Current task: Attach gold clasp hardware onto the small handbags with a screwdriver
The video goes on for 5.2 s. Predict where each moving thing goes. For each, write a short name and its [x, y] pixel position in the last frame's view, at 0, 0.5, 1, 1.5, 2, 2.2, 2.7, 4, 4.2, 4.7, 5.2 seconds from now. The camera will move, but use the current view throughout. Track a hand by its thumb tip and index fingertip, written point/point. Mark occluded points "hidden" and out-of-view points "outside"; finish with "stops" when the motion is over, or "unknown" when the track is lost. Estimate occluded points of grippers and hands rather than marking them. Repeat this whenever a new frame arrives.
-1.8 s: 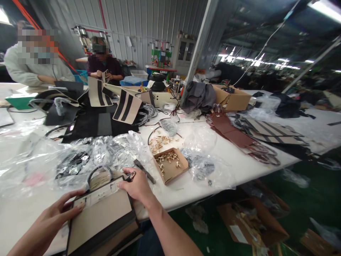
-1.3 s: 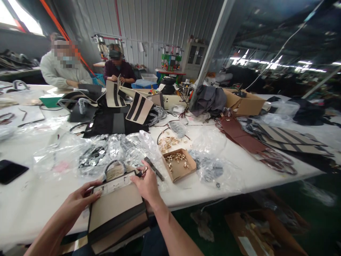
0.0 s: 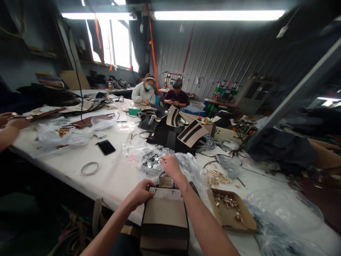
small metal clasp plate: hidden [157, 158] [173, 179] [170, 199] [169, 199] [169, 199] [168, 201] [167, 196] [166, 195] [166, 195] [165, 198]
left hand: [153, 194]/[154, 186] [153, 195]/[154, 187] [153, 195]/[156, 190] [158, 194]/[159, 190] [161, 203]/[163, 197] [160, 202]/[164, 198] [158, 201]/[162, 195] [161, 203]/[165, 196] stops
right hand: [162, 160]/[161, 162] [157, 159]/[156, 159] [171, 178]/[171, 177] [173, 200]/[171, 201] [172, 201]/[170, 202] [172, 201]/[170, 203] [171, 200]/[169, 204] [170, 197]/[165, 198] [170, 197]/[165, 196] [170, 196]/[165, 197] [169, 203]/[163, 200]

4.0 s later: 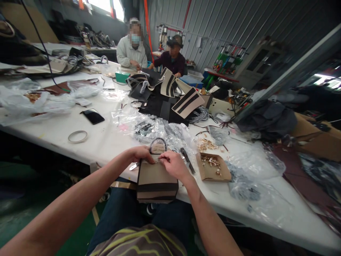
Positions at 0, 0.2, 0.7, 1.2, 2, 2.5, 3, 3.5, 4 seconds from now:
dark metal screwdriver tool: [188, 161] [188, 161] [188, 161] [188, 161] [188, 161] [184, 154] [191, 159] [171, 153] [167, 152]
right hand: [162, 159]/[157, 160] [162, 159]/[157, 159] [162, 159]/[157, 160] [161, 164]/[155, 161] [161, 163]/[155, 163] [181, 152]/[184, 152] [197, 145]/[193, 158] [178, 142]/[175, 159] [171, 143]/[170, 160]

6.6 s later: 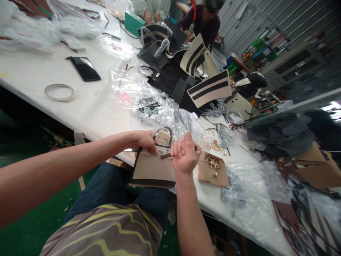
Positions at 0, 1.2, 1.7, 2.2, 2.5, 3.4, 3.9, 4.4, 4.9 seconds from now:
dark metal screwdriver tool: [178, 153] [185, 166] [176, 165] [194, 185] [178, 172] [167, 169] [167, 148] [152, 165] [178, 181]
right hand: [190, 133]/[185, 156] [196, 128]/[189, 149] [189, 132]/[183, 153] [197, 142]/[185, 162] [193, 136]/[183, 158] [189, 138]/[180, 159] [181, 110]/[183, 130] [172, 129]/[169, 150] [201, 144]/[186, 164]

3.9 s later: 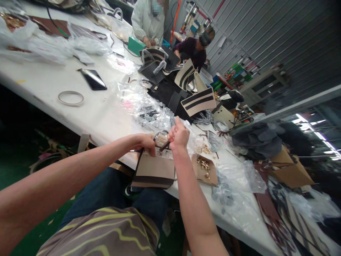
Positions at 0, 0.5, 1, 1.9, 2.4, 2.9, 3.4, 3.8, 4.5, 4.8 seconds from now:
beige handbag panel with black trim and handle: [156, 166] [154, 168] [153, 169] [157, 172] [155, 170] [156, 170] [158, 174] [162, 165] [158, 166] [158, 166]
dark metal screwdriver tool: [170, 142] [166, 147] [178, 157] [195, 155] [195, 145] [194, 153] stops
small metal clasp plate: hidden hidden hidden [158, 157] [158, 157] [158, 157] [161, 162] [167, 152] [166, 156] [166, 156]
right hand: [177, 117]/[179, 133] [172, 131]/[169, 148] [193, 142]/[183, 159] [203, 130]/[198, 146] [186, 138]/[188, 145] [174, 161]/[172, 155] [174, 165]/[171, 158] [178, 157]/[176, 149] [180, 151]/[178, 149] [177, 151]/[177, 150]

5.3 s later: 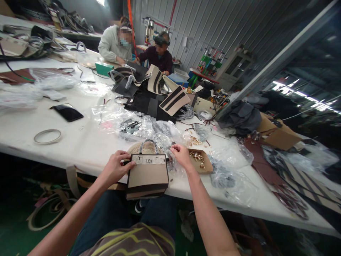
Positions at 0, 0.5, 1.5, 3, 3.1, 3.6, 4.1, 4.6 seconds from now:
beige handbag panel with black trim and handle: [148, 174] [148, 176] [142, 170] [138, 173] [138, 172] [137, 171] [139, 172] [139, 174]
small metal clasp plate: [149, 161] [149, 161] [141, 153] hidden hidden hidden hidden hidden
left hand: [136, 161]/[133, 161] [139, 161]/[132, 166] [130, 153]/[125, 160] [133, 159]/[130, 162] [132, 159]/[130, 163] [130, 157]/[128, 164] stops
right hand: [171, 149]/[170, 149] [173, 149]/[171, 148] [150, 154]/[149, 153] [131, 160]/[128, 156] [131, 160]/[128, 156] [132, 159]/[128, 159] [134, 155]/[131, 154] [132, 157]/[131, 157]

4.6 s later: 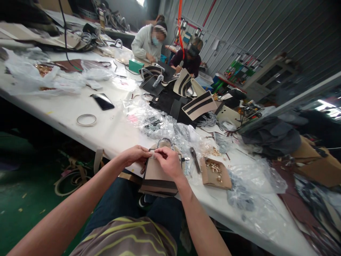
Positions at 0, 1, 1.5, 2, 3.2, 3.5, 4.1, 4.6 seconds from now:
beige handbag panel with black trim and handle: [159, 171] [166, 158] [165, 161] [164, 163] [162, 164] [163, 168] [167, 170] [167, 168]

